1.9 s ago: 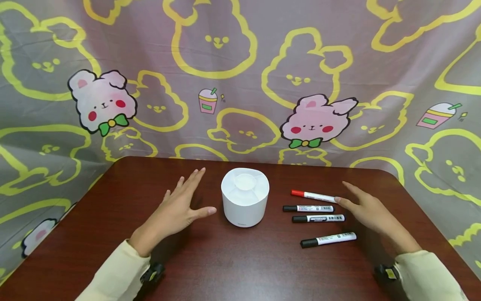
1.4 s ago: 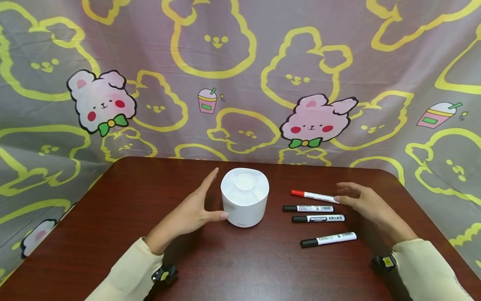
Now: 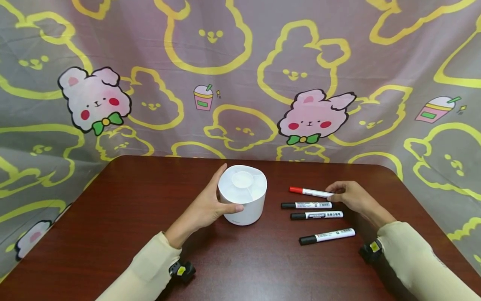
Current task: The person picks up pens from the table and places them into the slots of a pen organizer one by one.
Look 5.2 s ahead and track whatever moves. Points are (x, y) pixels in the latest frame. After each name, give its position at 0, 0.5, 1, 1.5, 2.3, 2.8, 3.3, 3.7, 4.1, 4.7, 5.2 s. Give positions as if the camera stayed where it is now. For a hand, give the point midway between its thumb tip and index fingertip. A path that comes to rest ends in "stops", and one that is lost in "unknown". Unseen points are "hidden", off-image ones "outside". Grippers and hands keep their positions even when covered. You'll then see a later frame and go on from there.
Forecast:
red-capped marker: (313, 193) (313, 193) (316, 190) (320, 186) (316, 178) (308, 171) (291, 163) (279, 164) (272, 167) (264, 174) (261, 182)
right hand: (326, 197) (328, 198) (329, 194) (330, 188) (327, 173) (316, 158) (301, 146) (288, 147) (278, 150) (269, 158) (265, 166)

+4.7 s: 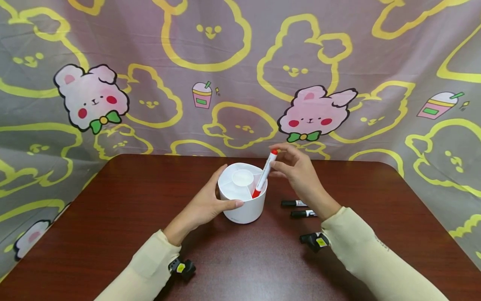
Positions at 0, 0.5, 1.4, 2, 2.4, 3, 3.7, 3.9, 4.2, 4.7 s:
red-capped marker: (265, 173) (261, 181) (262, 187) stops
black-capped marker: (299, 203) (299, 203) (299, 203) (299, 203) (299, 203) (299, 203) (299, 203) (299, 203) (299, 203) (312, 197)
right hand: (269, 156) (265, 164) (271, 166) (310, 174) (323, 182) (324, 189) (320, 196) (319, 198) (319, 201) (321, 204)

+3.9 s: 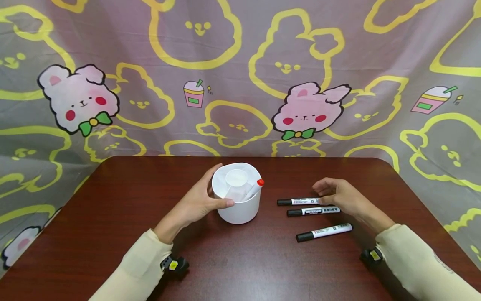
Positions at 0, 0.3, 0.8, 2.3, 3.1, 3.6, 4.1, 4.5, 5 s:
black-capped marker: (303, 201) (303, 201) (302, 200) (304, 191) (308, 186) (308, 183) (306, 178) (300, 173) (290, 164)
right hand: (314, 196) (314, 199) (316, 202) (316, 188) (318, 177) (315, 170) (313, 161) (307, 153) (300, 144)

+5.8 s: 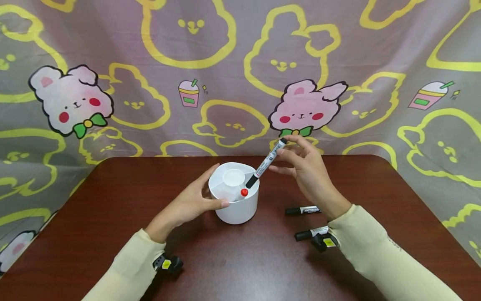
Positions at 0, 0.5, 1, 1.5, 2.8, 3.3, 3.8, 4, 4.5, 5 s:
black-capped marker: (266, 163) (264, 169) (259, 174) (256, 180) (254, 183) (251, 189) stops
right hand: (278, 144) (269, 151) (263, 157) (259, 164) (257, 174) (279, 173) (312, 182) (321, 186) (329, 194) (327, 200)

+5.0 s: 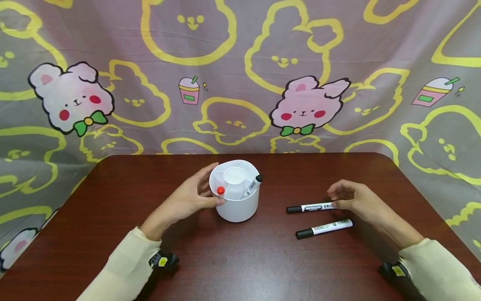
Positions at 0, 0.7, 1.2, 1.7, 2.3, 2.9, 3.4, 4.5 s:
black-capped marker with bold label: (313, 207) (312, 207) (312, 207) (313, 202) (314, 194) (314, 191) (312, 183) (281, 163)
right hand: (329, 199) (324, 207) (325, 210) (323, 203) (323, 191) (322, 180) (318, 170) (293, 143)

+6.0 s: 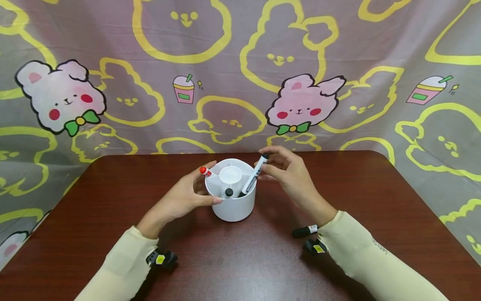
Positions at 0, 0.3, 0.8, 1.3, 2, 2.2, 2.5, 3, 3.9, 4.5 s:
black-capped marker with bold label: (254, 176) (252, 178) (250, 183) (250, 184) stops
black-capped marker: (310, 230) (310, 230) (310, 230) (310, 230) (310, 230) (310, 230) (310, 230) (310, 230) (322, 228) (323, 229)
right hand: (259, 160) (257, 164) (254, 170) (252, 174) (289, 182) (300, 190) (317, 202) (331, 214) (341, 219) (335, 227)

